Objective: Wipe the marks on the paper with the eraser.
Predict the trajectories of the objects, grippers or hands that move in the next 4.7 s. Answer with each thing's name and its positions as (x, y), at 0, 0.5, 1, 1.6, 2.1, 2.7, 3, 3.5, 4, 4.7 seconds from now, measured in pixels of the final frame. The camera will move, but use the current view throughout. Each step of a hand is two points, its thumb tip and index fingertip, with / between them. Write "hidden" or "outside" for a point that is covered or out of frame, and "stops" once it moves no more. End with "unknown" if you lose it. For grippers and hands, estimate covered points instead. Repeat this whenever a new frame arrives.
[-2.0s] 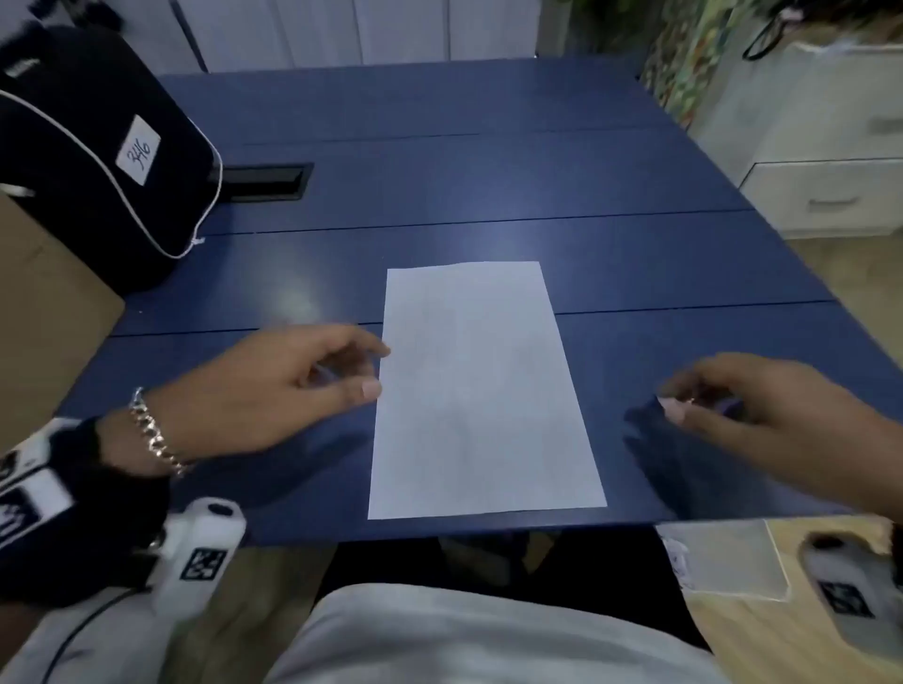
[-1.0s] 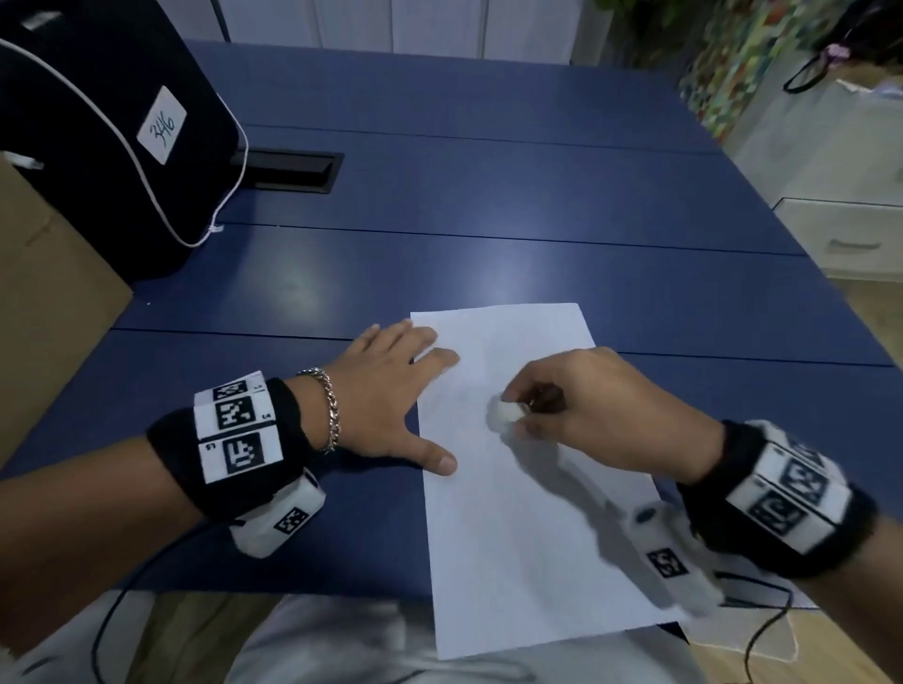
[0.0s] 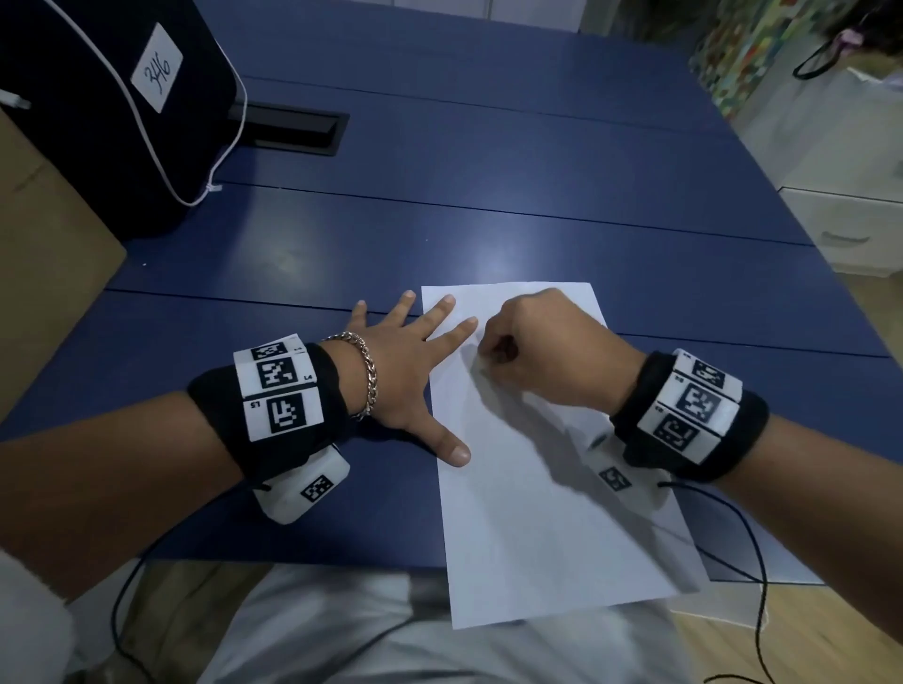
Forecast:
small white eraser: (483, 361) (475, 398) (480, 399) (545, 383) (496, 374) (446, 381) (449, 381) (489, 354) (458, 367) (454, 382)
left hand: (465, 462)/(473, 319) (465, 463)/(472, 319) (467, 462)/(471, 320) (460, 468)/(469, 320) (447, 478)/(466, 325) (442, 478)/(455, 321) (446, 479)/(458, 321) (438, 486)/(456, 328) stops
right hand: (500, 367)/(496, 372) (494, 398)/(497, 401) (500, 401)/(501, 406) (559, 389)/(545, 385) (510, 383)/(491, 378) (472, 386)/(479, 397) (470, 382)/(474, 395) (504, 355)/(499, 357) (481, 372)/(477, 383) (475, 389)/(476, 393)

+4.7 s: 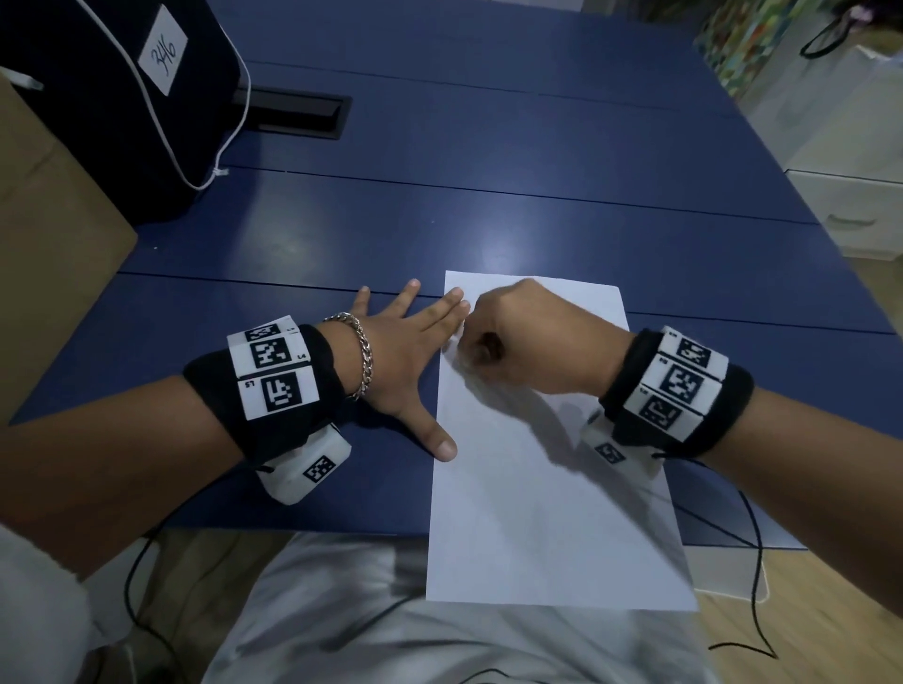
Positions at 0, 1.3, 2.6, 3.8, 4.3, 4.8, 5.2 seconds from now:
white sheet of paper: (546, 423) (546, 427) (537, 433) (603, 474) stops
small white eraser: (464, 358) (471, 370) (618, 499) (621, 438) (525, 375) (500, 408) (512, 392)
left hand: (449, 461)/(463, 306) (451, 463)/(464, 306) (456, 486)/(497, 334) (472, 449)/(508, 325) (464, 476)/(511, 330) stops
right hand: (485, 365)/(486, 369) (491, 371)/(495, 374) (629, 516)/(624, 509) (638, 450)/(621, 447) (540, 380)/(544, 387) (526, 408)/(535, 420) (533, 392)/(541, 402)

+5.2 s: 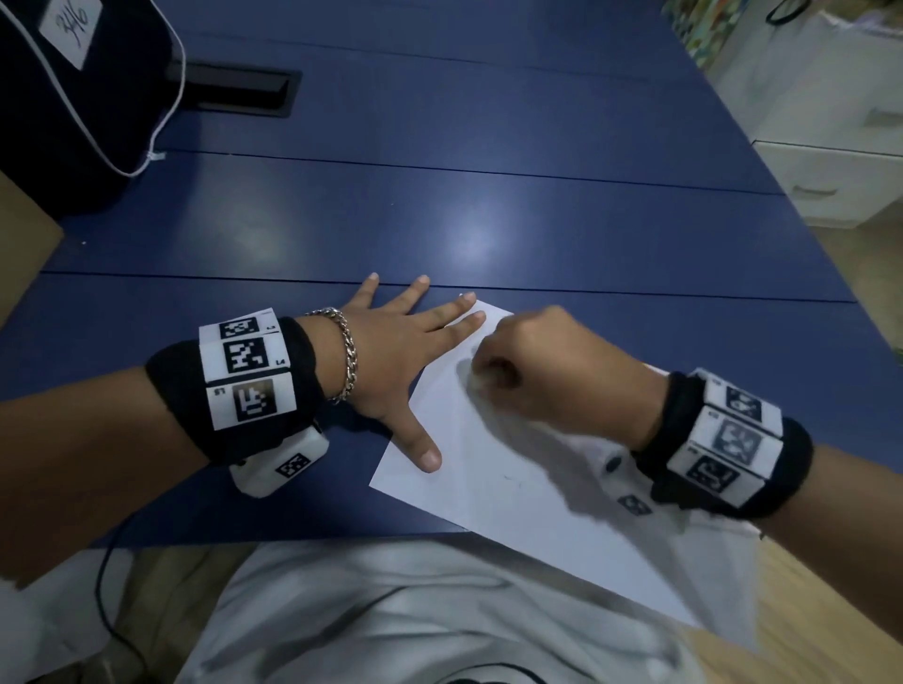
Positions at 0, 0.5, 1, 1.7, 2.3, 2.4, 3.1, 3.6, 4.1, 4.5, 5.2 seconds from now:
white sheet of paper: (569, 458) (566, 449) (564, 447) (566, 448) (558, 459) (556, 454) (542, 448) stops
small white eraser: (478, 382) (496, 344) (469, 357) (498, 354) (573, 392) (572, 393) (492, 344) (497, 325) (560, 386) (481, 342) (487, 365)
left hand: (433, 469)/(476, 313) (429, 469)/(469, 319) (428, 472)/(470, 317) (424, 467)/(470, 315) (457, 303)/(475, 225) (493, 339)/(481, 275) (472, 445)/(471, 294) (473, 446)/(472, 293) (491, 427)/(484, 283) stops
right hand: (499, 381)/(508, 391) (507, 352)/(504, 353) (489, 363)/(479, 364) (513, 365)/(503, 363) (584, 400)/(588, 405) (582, 398)/(589, 401) (508, 347)/(500, 341) (509, 333)/(498, 330) (579, 393)/(558, 379) (503, 340)/(497, 344) (508, 361)/(505, 368)

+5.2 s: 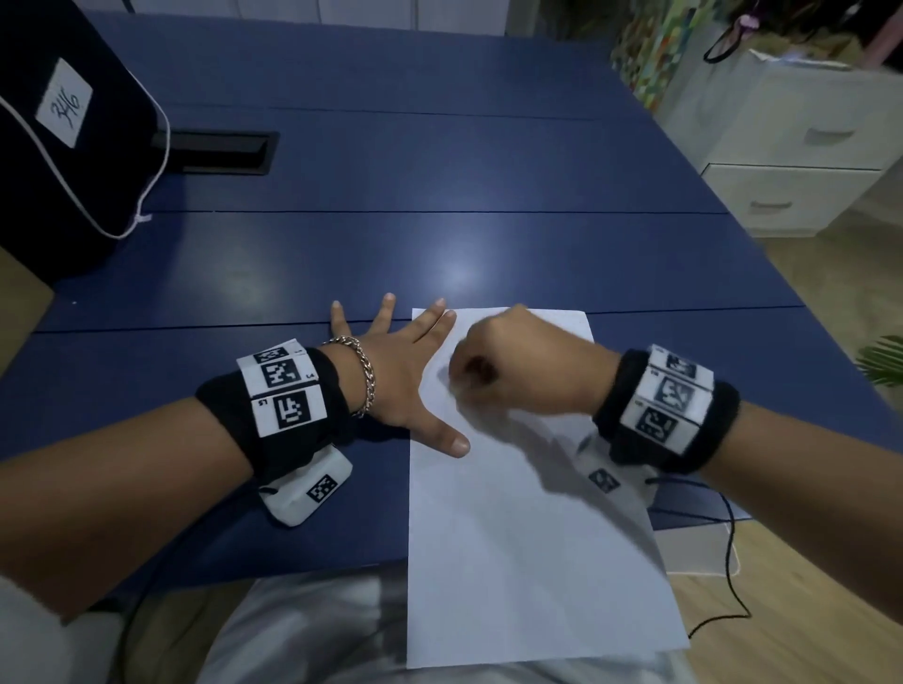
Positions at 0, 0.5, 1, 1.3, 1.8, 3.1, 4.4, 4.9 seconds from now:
white sheet of paper: (522, 468) (524, 471) (584, 451) (580, 445) (568, 436) (515, 463) (427, 456) (428, 456)
small white eraser: (460, 389) (573, 454) (617, 407) (548, 390) (449, 435) (584, 437) (531, 379) (541, 374)
left hand: (471, 453)/(452, 315) (476, 445)/(453, 313) (464, 516)/(439, 422) (455, 466)/(451, 332) (454, 486)/(456, 333) (493, 498)/(453, 397) (520, 463)/(505, 322) (516, 462)/(507, 321)
right hand: (479, 385)/(478, 391) (577, 458)/(574, 463) (626, 410)/(625, 416) (554, 393)/(545, 393) (472, 436)/(487, 442) (587, 441)/(593, 445) (543, 385)/(532, 384) (553, 378)/(546, 383)

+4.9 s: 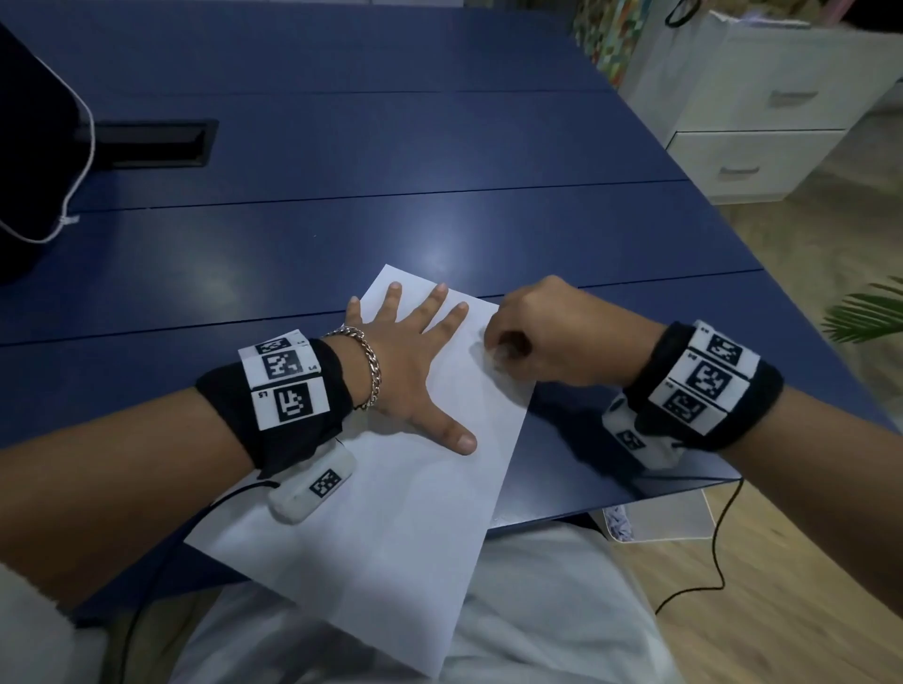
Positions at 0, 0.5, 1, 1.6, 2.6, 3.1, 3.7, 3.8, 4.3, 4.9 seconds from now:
white sheet of paper: (385, 450) (436, 461) (437, 459) (438, 460) (440, 458) (439, 459) (440, 460) (439, 459) (439, 458) (431, 454)
small white eraser: (497, 357) (496, 331) (484, 366) (525, 326) (490, 383) (517, 352) (497, 364) (500, 333) (490, 378) (532, 335)
left hand: (474, 449)/(462, 305) (462, 462)/(463, 319) (460, 465)/(464, 317) (458, 465)/(462, 316) (487, 449)/(476, 309) (486, 451)/(477, 309) (486, 451)/(473, 308) (486, 450)/(472, 306) (487, 450)/(473, 308) (476, 453)/(473, 303)
right hand: (508, 360)/(503, 365) (507, 329)/(497, 345) (502, 367)/(508, 378) (533, 332)/(526, 327) (507, 392)/(505, 395) (535, 359)/(528, 364) (516, 367)/(510, 371) (514, 340)/(514, 345) (507, 386)/(507, 387) (543, 340)/(533, 340)

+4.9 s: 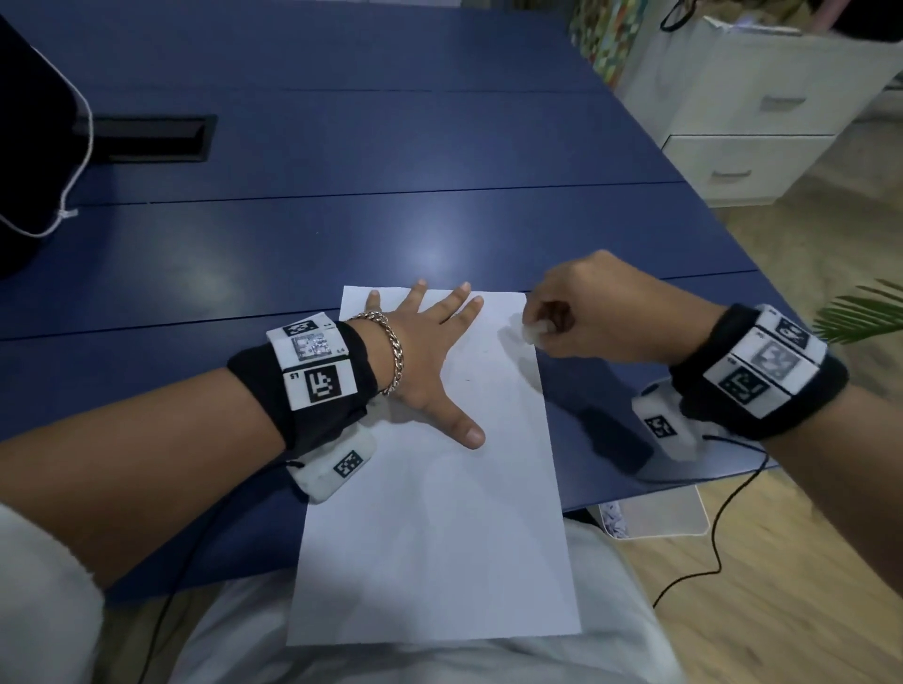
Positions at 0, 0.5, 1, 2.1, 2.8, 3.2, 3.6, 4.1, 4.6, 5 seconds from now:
white sheet of paper: (435, 448) (393, 415) (398, 409) (396, 410) (394, 438) (400, 442) (403, 442) (404, 441) (405, 444) (436, 446)
small white eraser: (535, 331) (496, 424) (503, 346) (529, 357) (524, 364) (540, 348) (531, 381) (534, 370) (533, 392) (524, 332)
left hand: (480, 447)/(476, 300) (404, 417)/(409, 271) (474, 424)/(505, 314) (461, 443)/(493, 302) (462, 465)/(497, 322) (481, 462)/(509, 325) (488, 457)/(519, 325) (486, 466)/(518, 323) (493, 463)/(517, 317) (493, 445)/(495, 303)
right hand: (545, 336)/(535, 336) (502, 420)/(500, 426) (518, 348)/(496, 347) (544, 358)/(525, 357) (536, 369)/(522, 368) (546, 356)/(532, 349) (542, 389)/(537, 391) (550, 372)/(547, 382) (545, 392)/(541, 398) (535, 334)/(528, 322)

